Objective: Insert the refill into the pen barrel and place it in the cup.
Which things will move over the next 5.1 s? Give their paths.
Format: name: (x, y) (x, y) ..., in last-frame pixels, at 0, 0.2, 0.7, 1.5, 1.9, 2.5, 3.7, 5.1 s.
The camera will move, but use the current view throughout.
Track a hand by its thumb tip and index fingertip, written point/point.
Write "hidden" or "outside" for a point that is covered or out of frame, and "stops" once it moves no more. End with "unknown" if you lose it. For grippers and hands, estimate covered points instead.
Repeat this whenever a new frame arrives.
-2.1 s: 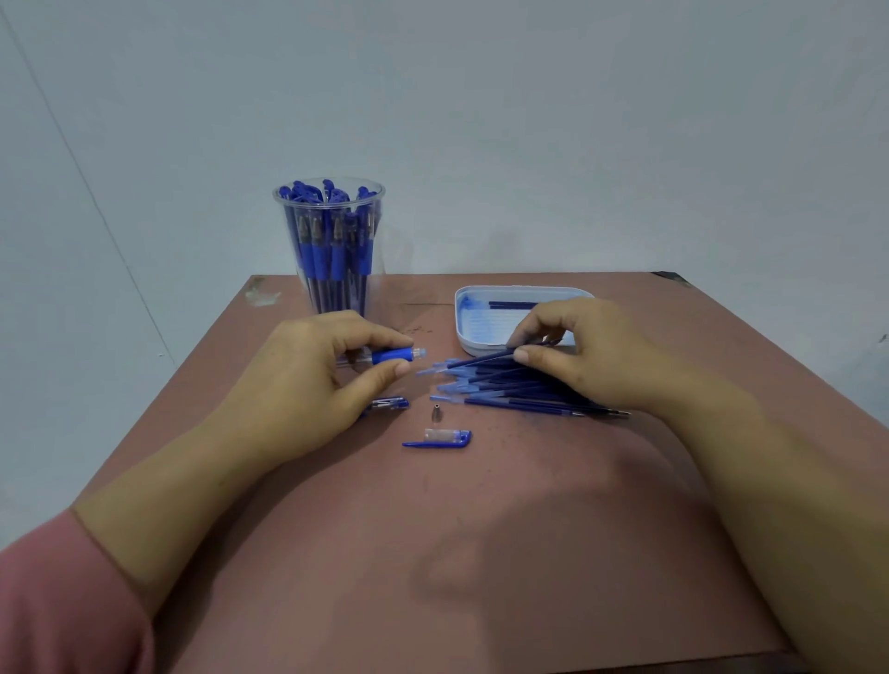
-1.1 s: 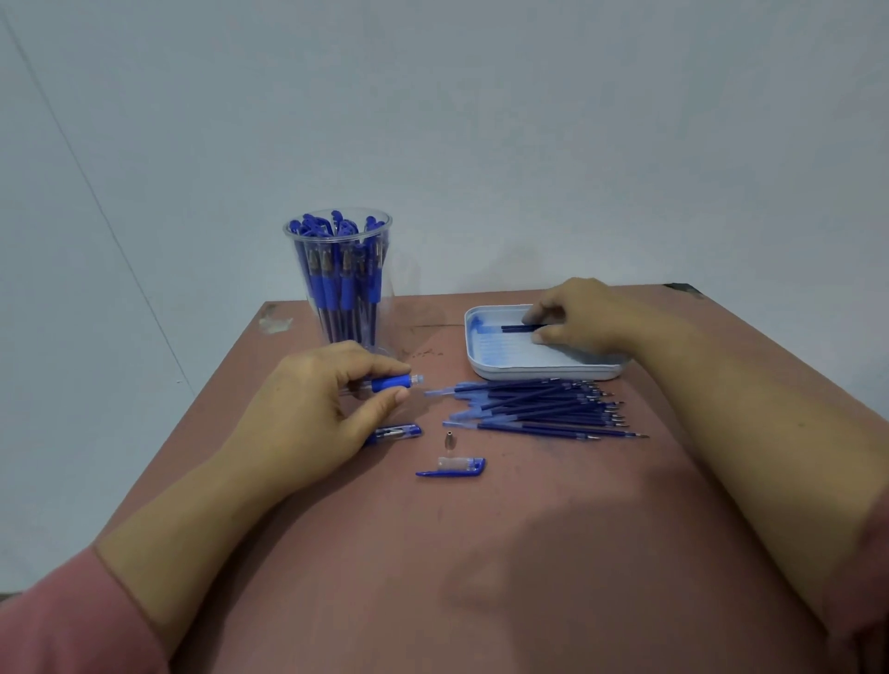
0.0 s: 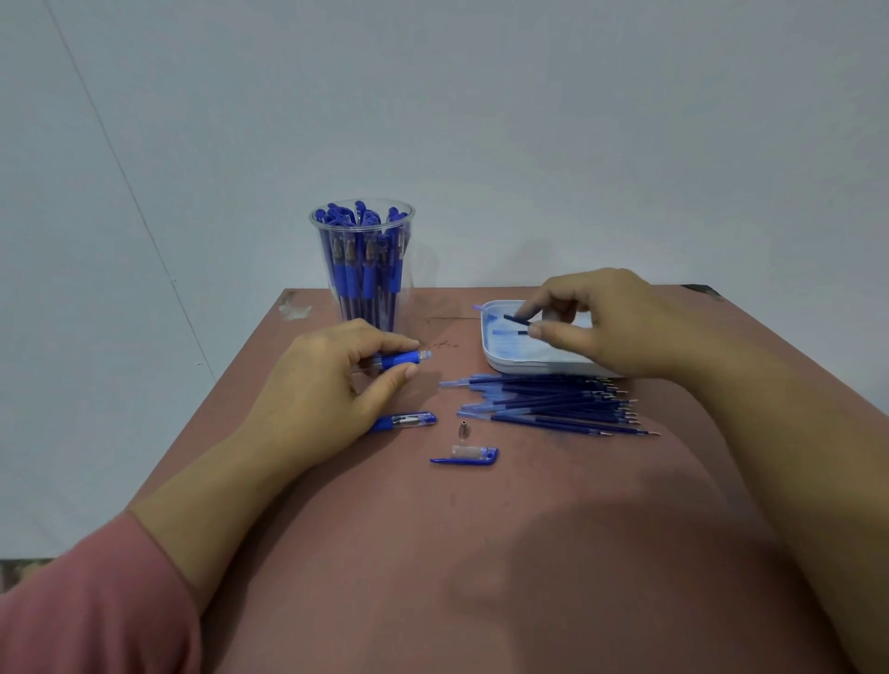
blue ink refill: (535, 325) (523, 345) (498, 361) (501, 354) (501, 347) (473, 368) (391, 363) hidden
metal pen tip cone: (463, 431) (463, 431) (463, 431) (463, 431) (463, 431) (463, 431) (463, 431) (456, 360)
left hand: (410, 369)/(418, 344) (409, 363)/(417, 340) (412, 356)/(418, 338) (416, 356)/(420, 338) (413, 353)/(418, 336) (426, 377)/(435, 355) (417, 368)/(423, 344) (431, 371)/(437, 346)
right hand: (526, 327)/(515, 323) (517, 351)/(502, 347) (489, 363)/(474, 353) (489, 356)/(476, 350) (495, 348)/(479, 346) (471, 370)/(448, 356) (474, 390)/(459, 368) (450, 369)/(439, 335)

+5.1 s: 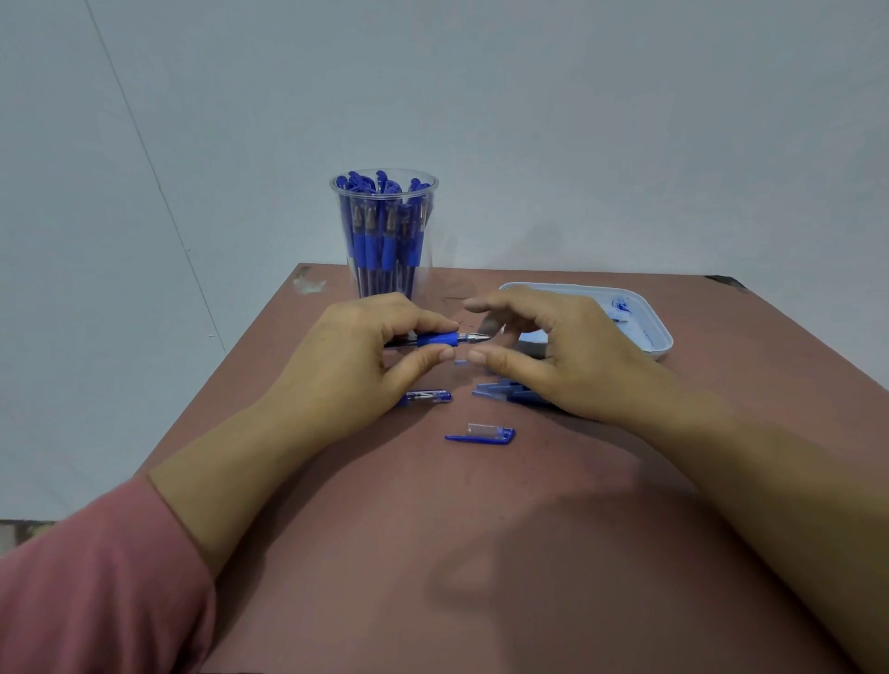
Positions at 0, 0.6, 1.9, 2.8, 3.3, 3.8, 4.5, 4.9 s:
clear pen barrel with blue grip: (408, 341) (408, 337) (401, 338) (408, 338) (405, 339) (407, 342) (437, 344) (463, 333)
clear pen cap with blue clip: (485, 434) (485, 434) (508, 326) (487, 332) (482, 335) (480, 335) (498, 326) (526, 305)
left hand: (450, 347)/(457, 322) (455, 346)/(457, 316) (429, 343)/(450, 315) (435, 346)/(452, 315) (431, 343)/(452, 319) (432, 346)/(450, 322) (448, 386)/(444, 320) (434, 420)/(405, 359)
right hand: (470, 346)/(459, 311) (469, 347)/(467, 319) (505, 326)/(503, 325) (485, 336)/(467, 323) (490, 332)/(466, 312) (488, 333)/(468, 313) (506, 323)/(487, 315) (535, 296)/(519, 295)

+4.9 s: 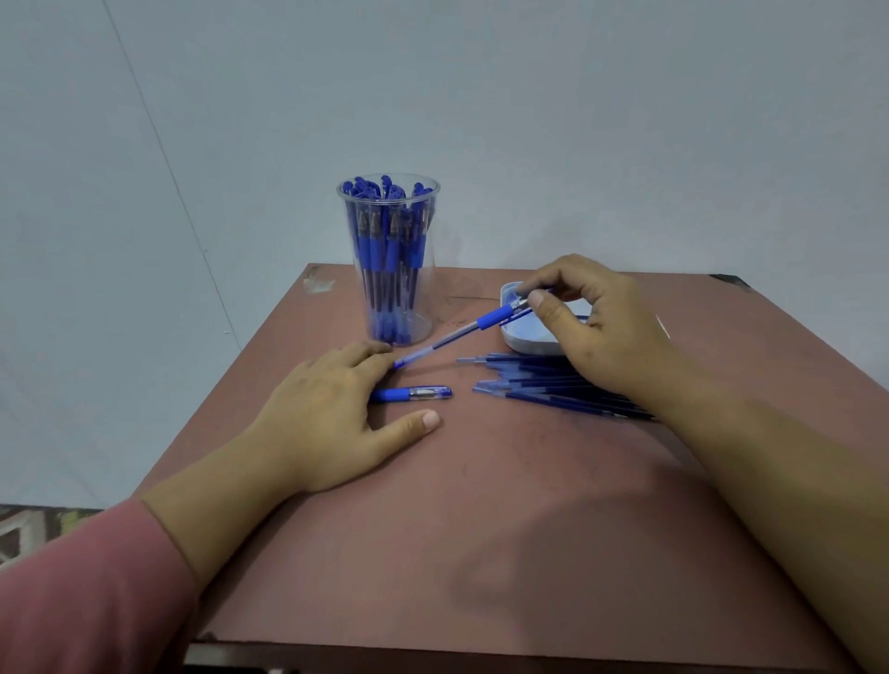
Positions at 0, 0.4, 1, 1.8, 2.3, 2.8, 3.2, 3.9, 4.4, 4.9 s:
clear pen barrel with blue grip: (463, 332) (495, 231) (448, 164) hidden hidden hidden hidden hidden hidden hidden
clear pen cap with blue clip: (522, 306) (578, 217) (503, 114) hidden hidden hidden hidden hidden hidden hidden
clear pen barrel with blue grip: (382, 396) (382, 396) (382, 396) (382, 396) (382, 396) (425, 362) (469, 329) (450, 333) (434, 341) (433, 345)
clear pen cap with blue clip: (432, 393) (432, 393) (432, 393) (432, 393) (435, 389) (501, 341) (539, 317) (520, 327) (503, 333) (506, 338)
left hand: (433, 414)/(409, 356) (439, 421)/(412, 347) (440, 425)/(412, 342) (438, 424)/(413, 342) (438, 428)/(414, 344) (442, 428)/(417, 353) (441, 387)/(402, 320) (479, 344)/(495, 320) (486, 349)/(485, 335) (485, 346)/(490, 344)
right hand: (532, 296)/(516, 296) (597, 203)/(580, 194) (514, 89)/(532, 64) (433, 169)/(415, 156) (428, 393)/(422, 373) (498, 334)/(498, 346) (544, 309)/(528, 314) (509, 331)/(504, 312) (497, 342)/(496, 333) (493, 342)/(497, 336)

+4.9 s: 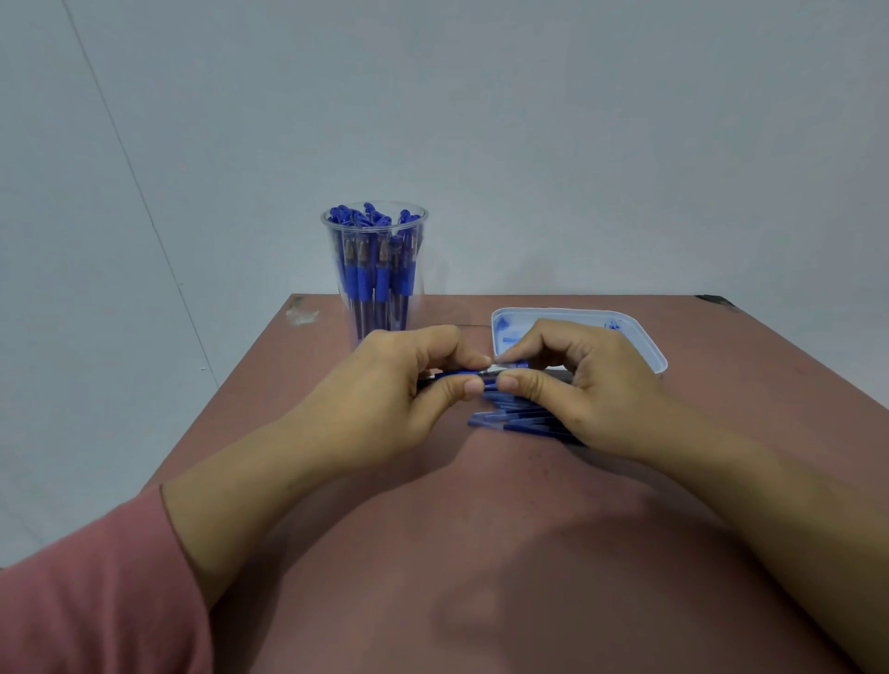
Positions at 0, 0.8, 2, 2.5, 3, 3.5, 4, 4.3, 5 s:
clear pen barrel with blue grip: (429, 379) (431, 380) (400, 381) (420, 386) (427, 389) (424, 379) stops
clear pen cap with blue clip: (506, 368) (498, 370) (494, 458) stops
metal pen tip cone: hidden hidden (465, 375) (487, 384) (497, 383) (492, 376) stops
left hand: (483, 377)/(487, 375) (475, 379)/(499, 372) (437, 393)/(462, 362) (461, 400)/(483, 378) (470, 399)/(491, 378) (460, 393)/(479, 360) stops
right hand: (491, 373)/(495, 367) (492, 367)/(497, 375) (493, 469)/(495, 456) (484, 377)/(491, 395) (503, 383)/(492, 379) (482, 390)/(482, 373) (482, 374)/(478, 357) (478, 386)/(473, 368) (478, 386)/(474, 366)

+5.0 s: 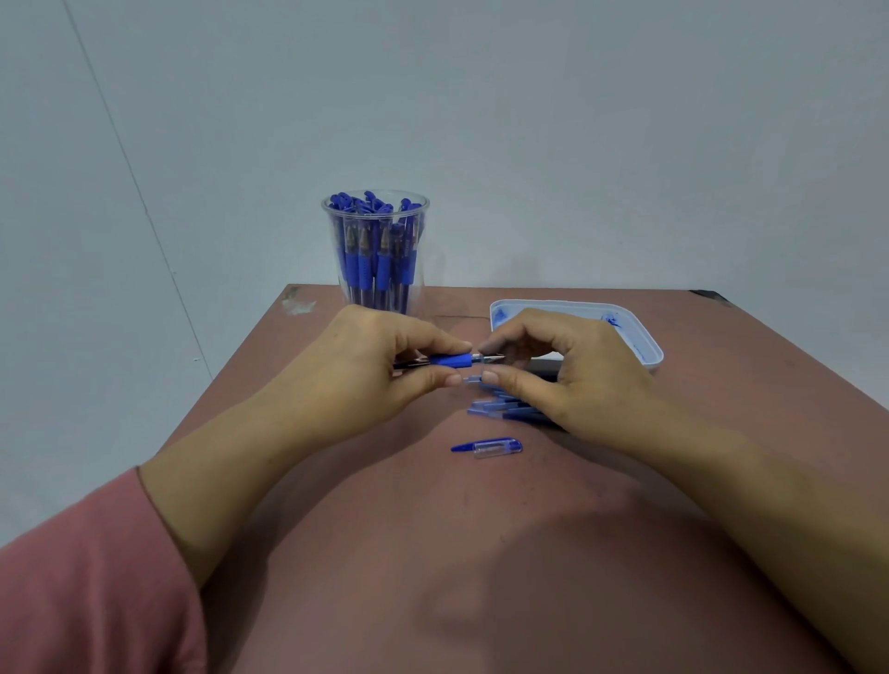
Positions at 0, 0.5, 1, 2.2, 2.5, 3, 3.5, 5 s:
clear pen barrel with blue grip: (421, 363) (419, 363) (404, 348) (392, 347) (402, 354) (409, 361) stops
metal pen tip cone: (492, 359) (491, 355) (512, 331) (479, 421) stops
blue ink refill: hidden hidden (419, 346) (408, 345) (418, 353) (472, 357) (498, 363) (527, 380)
left hand: (465, 375)/(479, 344) (463, 376)/(478, 346) (441, 359)/(453, 333) (429, 356)/(442, 334) (440, 365)/(455, 342) (444, 373)/(460, 350) (449, 378)/(467, 352) (444, 372)/(463, 350)
right hand: (480, 373)/(476, 353) (483, 344)/(473, 348) (504, 334)/(507, 327) (475, 401)/(458, 388) (483, 354)/(481, 326) (489, 365)/(464, 345) (491, 369)/(464, 347) (544, 378)/(529, 366)

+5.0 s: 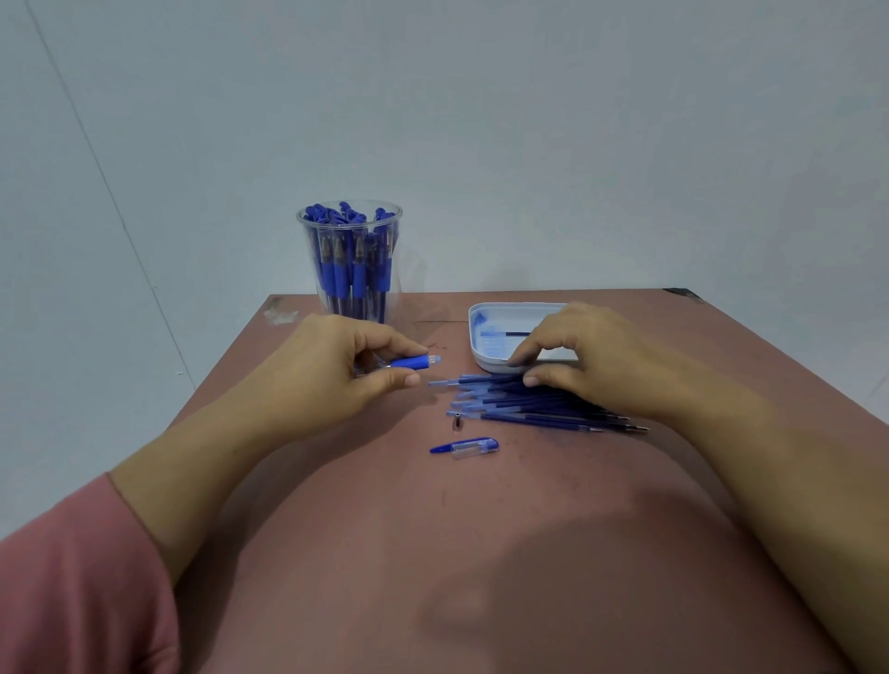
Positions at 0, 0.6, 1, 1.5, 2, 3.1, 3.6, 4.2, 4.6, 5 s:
blue ink refill: (522, 333) (522, 333) (536, 342) (541, 345) (526, 346) (504, 349) (499, 361) (475, 361) (449, 363) (409, 367)
right hand: (520, 378)/(504, 367) (536, 335)/(519, 318) (545, 337)/(536, 333) (540, 342)/(538, 344) (514, 354)/(499, 350) (503, 357)/(487, 347) (502, 360)/(476, 353) (488, 375)/(466, 342) (485, 370)/(464, 345) (480, 370)/(460, 345)

